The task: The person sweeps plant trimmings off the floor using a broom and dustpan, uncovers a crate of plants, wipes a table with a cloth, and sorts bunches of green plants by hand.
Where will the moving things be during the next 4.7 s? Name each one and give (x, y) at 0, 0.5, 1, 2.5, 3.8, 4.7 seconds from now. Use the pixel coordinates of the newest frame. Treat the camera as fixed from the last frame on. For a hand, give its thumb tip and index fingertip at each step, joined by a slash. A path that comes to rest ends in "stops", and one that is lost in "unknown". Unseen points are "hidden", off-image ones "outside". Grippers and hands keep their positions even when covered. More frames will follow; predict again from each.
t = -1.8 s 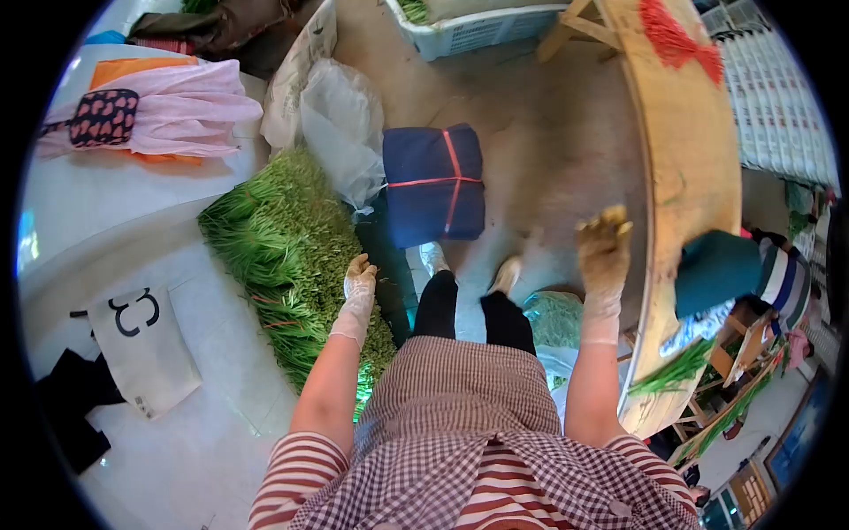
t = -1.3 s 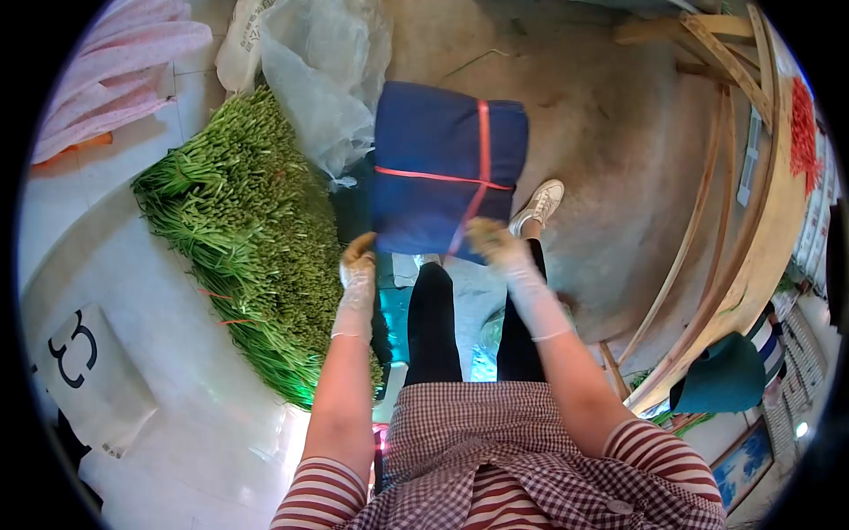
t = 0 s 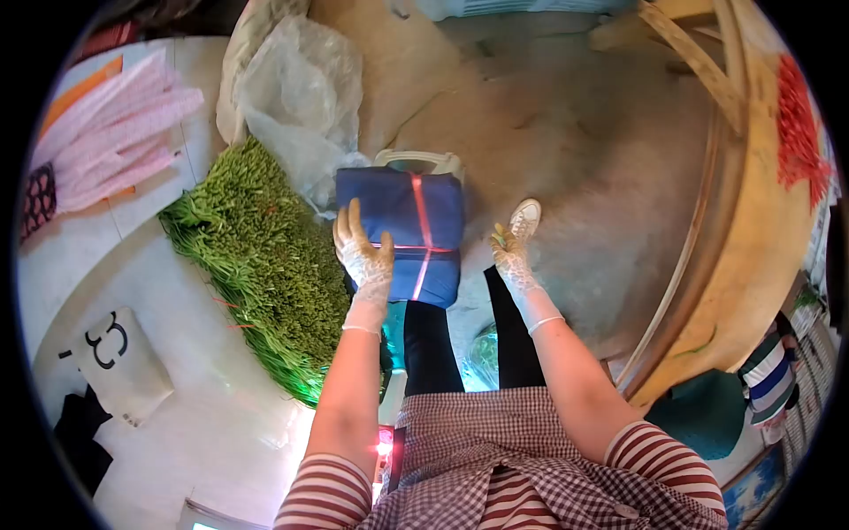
plastic stool with blue tied-on cushion: (402, 228) (428, 220) (412, 228) (273, 273) stops
clear plastic bag: (305, 106) (305, 106) (305, 106) (168, 130) (189, 119) (142, 185)
left hand: (388, 237)/(357, 200) (478, 188)/(441, 178) (456, 193)/(441, 197) (122, 244)/(120, 213) (89, 190)/(89, 174) (123, 167)/(73, 109)
right hand: (493, 242)/(498, 227) (595, 198)/(590, 189) (595, 171)/(588, 168) (328, 18)/outside (329, 27)/outside unknown

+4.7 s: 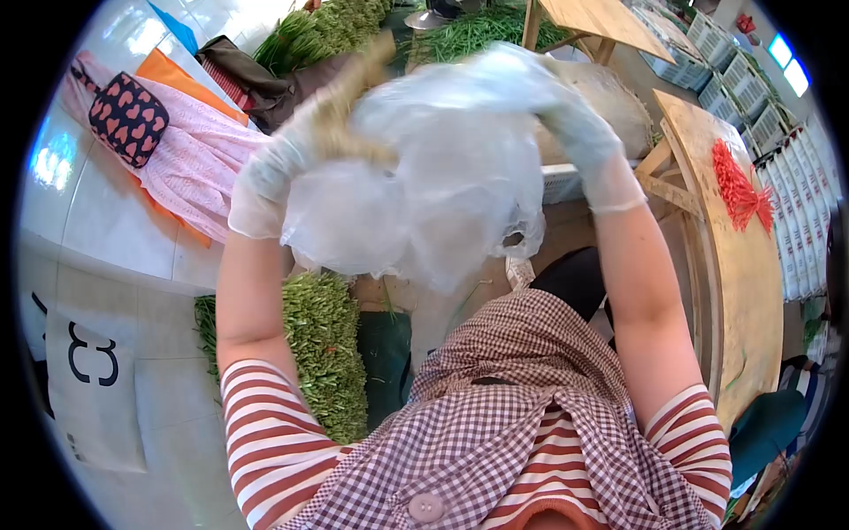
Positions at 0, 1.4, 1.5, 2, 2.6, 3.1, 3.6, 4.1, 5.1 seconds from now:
clear plastic bag: (424, 179) (470, 287) (470, 285) (458, 188) (427, 145) (411, 131) (385, 109) (458, 50) (403, 109)
left hand: (389, 160)/(388, 80) (417, 358)/(424, 346) (413, 358)/(421, 345) (411, 163)/(410, 127) unknown
right hand: (490, 100)/(489, 64) (552, 316)/(534, 306) (561, 308)/(544, 297) (470, 188)/(491, 163) (461, 198)/(457, 150) (495, 174)/(493, 126) (544, 159)/(570, 103) (488, 135)/(490, 98) (420, 237)/(401, 218)

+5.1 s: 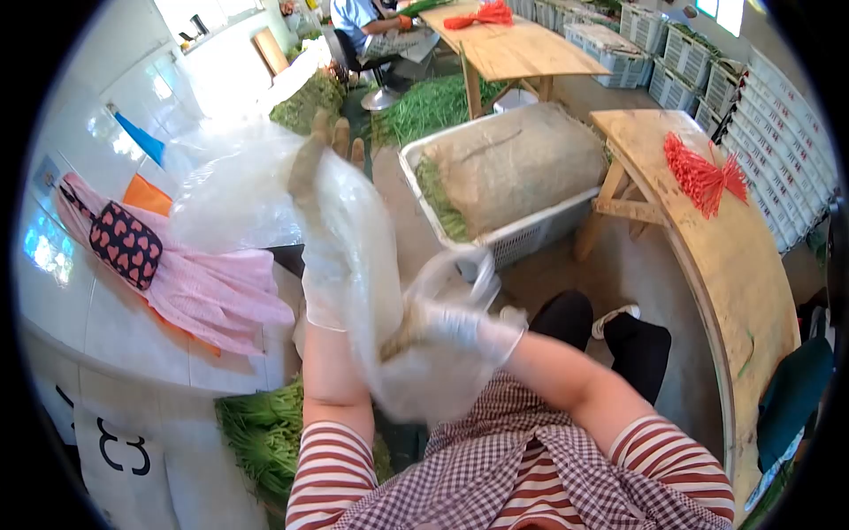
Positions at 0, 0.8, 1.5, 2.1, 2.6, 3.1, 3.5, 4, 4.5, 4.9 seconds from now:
clear plastic bag: (338, 238) (444, 225) (464, 327) (459, 258) (493, 255) (524, 267) (495, 279) (323, 301) hidden hidden
white crate of green plants: (504, 188) (504, 188) (504, 188) (504, 188) (504, 188) (504, 188) (504, 188) (504, 188) (504, 188) (494, 158)
left hand: (302, 157)/(316, 128) (435, 233)/(429, 198) (505, 331)/(503, 265) (461, 237)/(473, 233) (469, 243)/(485, 242) (498, 254)/(510, 256) (510, 282)/(516, 277) (315, 319)/(313, 320) (366, 285)/(350, 285) (438, 210)/(432, 215)
right hand: (382, 336)/(367, 321) (480, 225)/(472, 193) (496, 270)/(484, 258) (495, 264)/(495, 246) (458, 282)/(484, 245) (491, 256)/(507, 271) (511, 249)/(514, 258) (477, 290)/(473, 290) (564, 237)/(562, 236) (555, 224)/(561, 223)

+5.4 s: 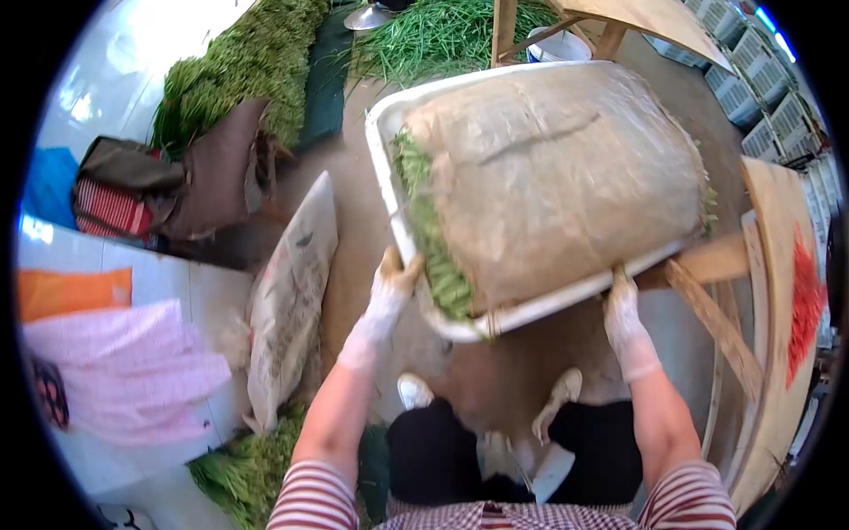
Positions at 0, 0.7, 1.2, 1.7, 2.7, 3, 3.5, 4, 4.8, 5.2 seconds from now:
white crate of green plants: (537, 199) (537, 193) (531, 206) (471, 218) (417, 267) (407, 253) (410, 264) stops
beige woven sack cover: (550, 183) (550, 183) (550, 183) (550, 183) (550, 183) (550, 183) (422, 278) (420, 274) (348, 79) (403, 153)
left hand: (416, 251)/(407, 254) (394, 142)/(378, 138) (384, 158)/(375, 151) (304, 258)/(299, 254) (282, 357)/(271, 345) (271, 327)/(257, 314) (270, 341)/(261, 334) (248, 308)/(258, 312) (150, 37)/(143, 56) (199, 261)/(195, 252)
right hand: (617, 260)/(609, 260) (614, 274)/(614, 291) (622, 265)/(615, 269) (572, 293)/(565, 296) (561, 347)/(545, 336) (582, 371)/(592, 366) (563, 335)/(574, 337) (551, 369)/(553, 361) outside (534, 7)/(560, 10)

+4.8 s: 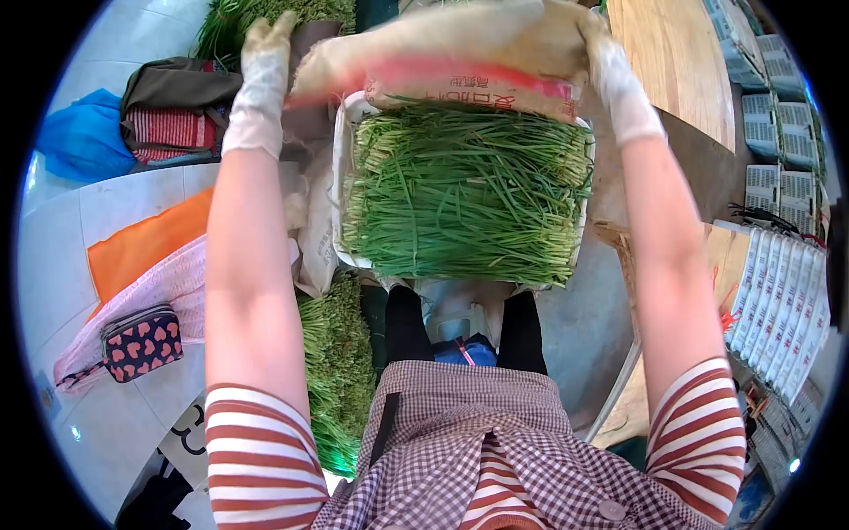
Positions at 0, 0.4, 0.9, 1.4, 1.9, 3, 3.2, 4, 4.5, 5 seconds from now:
white crate of green plants: (464, 192) (464, 192) (467, 191) (482, 210) (474, 215) (480, 208) (475, 222) stops
beige woven sack cover: (444, 56) (466, 109) stops
left hand: (292, 16)/(267, 21) (324, 185)/(310, 173) (326, 222)/(325, 218) (343, 248)/(339, 241) (338, 241)/(343, 240) (345, 230)/(338, 227) (348, 240)/(340, 231) (335, 369)/(320, 360) outside outside
right hand: (584, 19)/(585, 25) (595, 100)/(612, 95) (576, 217)/(584, 218) (582, 214)/(588, 216) (575, 254)/(575, 256) (582, 309)/(587, 307) (578, 325)/(583, 320) (610, 386)/(617, 381) outside outside

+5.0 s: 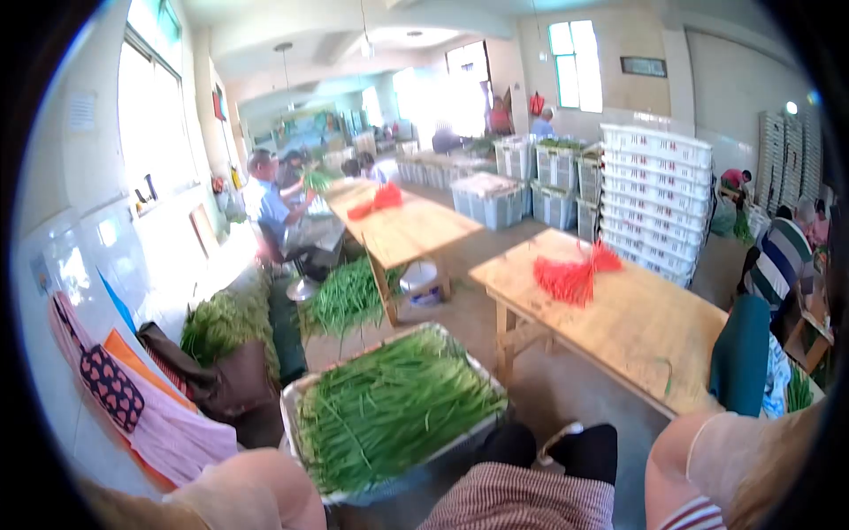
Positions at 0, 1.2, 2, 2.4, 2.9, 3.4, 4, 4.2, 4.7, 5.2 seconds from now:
plastic stool with blue tied-on cushion: hidden hidden hidden hidden hidden hidden hidden hidden (523, 509) (538, 525)
white crate of green plants: (394, 411) (394, 411) (394, 411) (394, 411) (387, 421) (403, 427) (392, 424) stops
left hand: outside/(168, 508) (351, 502)/(332, 459) (384, 506)/(378, 483) (282, 452)/(274, 448) (311, 475)/(304, 481) (317, 482)/(314, 482) (317, 473)/(303, 468) (316, 481)/(306, 477) (463, 496)/(465, 500) (470, 506)/(469, 512)

